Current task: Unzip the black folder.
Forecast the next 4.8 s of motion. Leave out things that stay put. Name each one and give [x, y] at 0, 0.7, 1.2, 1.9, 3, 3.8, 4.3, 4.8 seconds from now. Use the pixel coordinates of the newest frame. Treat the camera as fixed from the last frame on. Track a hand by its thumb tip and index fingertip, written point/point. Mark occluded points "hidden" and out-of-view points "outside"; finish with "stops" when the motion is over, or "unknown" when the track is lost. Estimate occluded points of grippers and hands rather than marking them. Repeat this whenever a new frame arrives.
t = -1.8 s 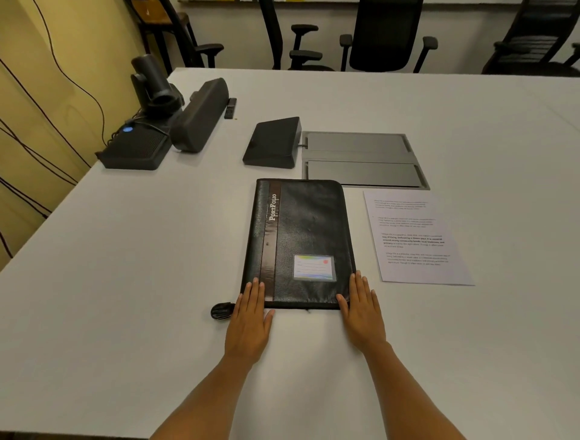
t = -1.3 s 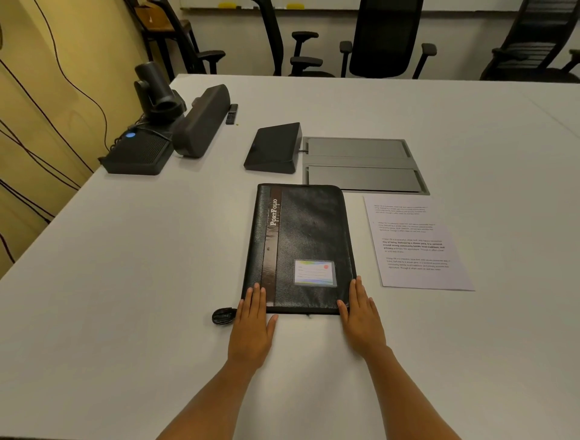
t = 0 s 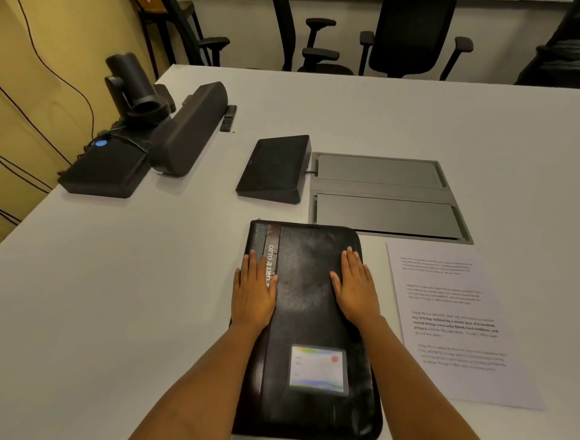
black zippered portfolio folder: [305, 319] [305, 311] stops
left hand: [273, 274]/[261, 250] [274, 239]/[260, 221] [273, 243]/[257, 225] [274, 244]/[256, 225] [272, 245]/[264, 225] [309, 253]/[302, 231] stops
right hand: [333, 271]/[346, 248] [332, 234]/[336, 228] [287, 223]/[282, 220] [257, 221]/[255, 222] [309, 230]/[308, 230] [318, 227]/[316, 227] [319, 227]/[316, 228] [313, 225]/[310, 228]

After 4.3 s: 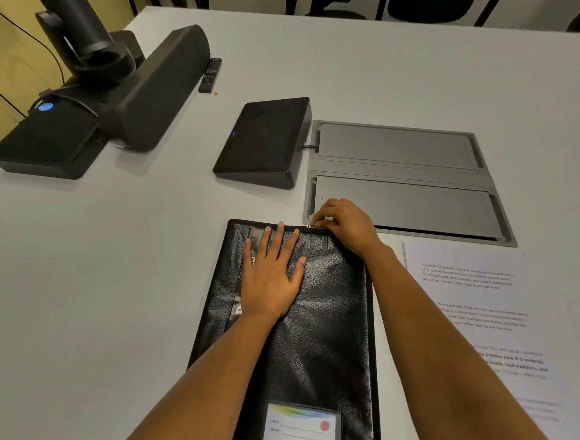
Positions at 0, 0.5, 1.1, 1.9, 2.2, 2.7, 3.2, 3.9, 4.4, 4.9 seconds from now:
black zippered portfolio folder: [290, 331] [289, 331] [288, 330] [281, 332] [282, 332] [278, 333] [277, 345] [280, 354] [280, 357] [281, 363]
left hand: [301, 258]/[294, 227] [303, 258]/[294, 227] [301, 231]/[293, 220] [361, 271]/[337, 231] [359, 269]/[337, 229] [376, 313]/[352, 267] [382, 317]/[356, 271] [383, 385]/[361, 326] [387, 418]/[356, 350] outside/[360, 408]
right hand: [317, 220]/[312, 221] [309, 218]/[305, 221] [311, 219]/[308, 220] [357, 227]/[350, 229] [368, 236]/[363, 236] [381, 247]/[376, 247] [387, 278]/[381, 277] [385, 323]/[375, 312] [386, 345]/[383, 333] [392, 376]/[380, 365]

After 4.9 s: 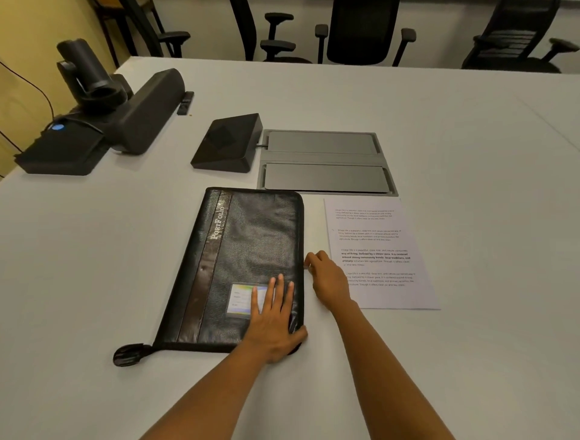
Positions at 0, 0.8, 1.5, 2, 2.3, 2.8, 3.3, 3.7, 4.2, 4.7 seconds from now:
left hand: [307, 322]/[290, 278] [286, 372]/[285, 335] [293, 350]/[284, 348] [296, 347]/[298, 369] [292, 352]/[294, 365] [276, 356]/[271, 363] [286, 355]/[280, 355] [308, 352]/[305, 342] [297, 338]/[307, 310] [298, 337]/[307, 311]
right hand: [314, 269]/[307, 265] [315, 296]/[310, 294] [309, 351]/[305, 349] [301, 365]/[298, 361] [292, 333]/[297, 339] [295, 334]/[302, 337] [285, 360]/[295, 344] [305, 357]/[297, 355] [304, 348]/[302, 346] [284, 365]/[284, 363]

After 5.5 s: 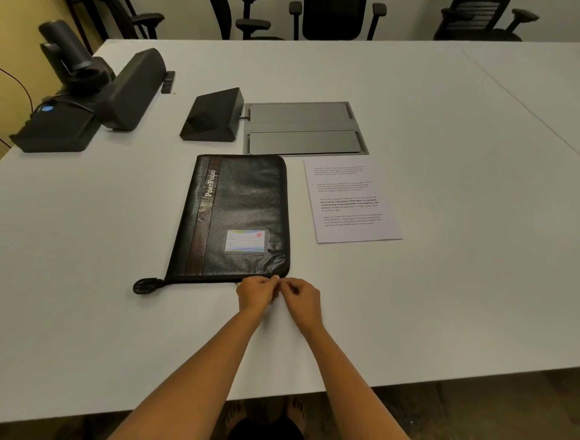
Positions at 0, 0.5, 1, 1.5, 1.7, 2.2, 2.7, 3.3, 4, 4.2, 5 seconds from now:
left hand: [278, 276]/[279, 286] [267, 279]/[266, 283] [268, 280]/[266, 287] [262, 280]/[261, 279] [259, 286]/[260, 282] [281, 274]/[285, 246] [275, 267]/[278, 246] [275, 265]/[279, 246] [245, 269]/[238, 288] [248, 273]/[246, 286] [199, 290]/[199, 293]
right hand: [283, 283]/[276, 283] [280, 266]/[283, 273] [277, 264]/[279, 280] [264, 279]/[271, 281] [266, 281]/[271, 281] [281, 284]/[280, 280] [268, 287]/[270, 285] [269, 287]/[269, 288] [243, 285]/[247, 282] [248, 289]/[248, 284] [272, 268]/[288, 269]

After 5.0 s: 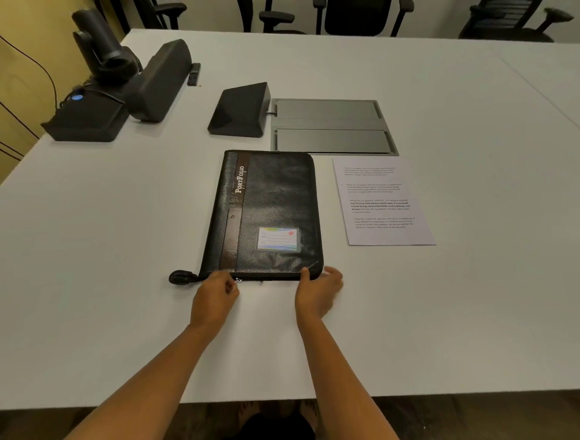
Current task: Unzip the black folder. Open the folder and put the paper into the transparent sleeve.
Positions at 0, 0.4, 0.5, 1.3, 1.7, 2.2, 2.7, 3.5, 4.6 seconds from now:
left hand: [232, 287]/[233, 291] [236, 283]/[233, 287] [239, 282]/[234, 287] [202, 282]/[196, 290] [175, 279]/[170, 288] [173, 278]/[172, 279] [203, 250]/[199, 236] [229, 237]/[221, 219] [237, 136]/[232, 125]
right hand: [305, 269]/[320, 271] [262, 275]/[260, 251] [264, 274]/[261, 252] [267, 274]/[262, 252] [265, 273]/[260, 252] [261, 275]/[259, 253] [270, 257]/[274, 243] [304, 229]/[320, 228] [227, 198]/[227, 178]

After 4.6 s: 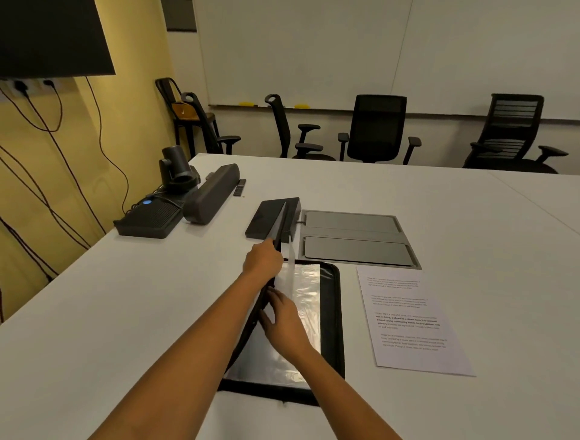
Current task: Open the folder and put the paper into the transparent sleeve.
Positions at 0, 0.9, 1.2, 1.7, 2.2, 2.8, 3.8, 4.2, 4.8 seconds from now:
black zippered portfolio folder: [281, 322] [237, 312] [233, 315] [230, 315] [230, 316] [235, 290] [279, 273] [285, 282] [281, 292]
left hand: [274, 250]/[270, 240] [180, 255]/[164, 229] [185, 283]/[176, 265] [192, 315]/[182, 300] [164, 336]/[121, 361] [157, 292]/[157, 297] [215, 229]/[221, 236] [231, 252]/[223, 253] [227, 289]/[218, 277]
right hand: [258, 306]/[261, 286] [321, 335]/[320, 319] [324, 329]/[321, 314] [323, 315]/[326, 301] [333, 317]/[342, 305] [329, 311]/[341, 308] [341, 271]/[343, 277] [349, 281]/[346, 285] [347, 296]/[347, 292]

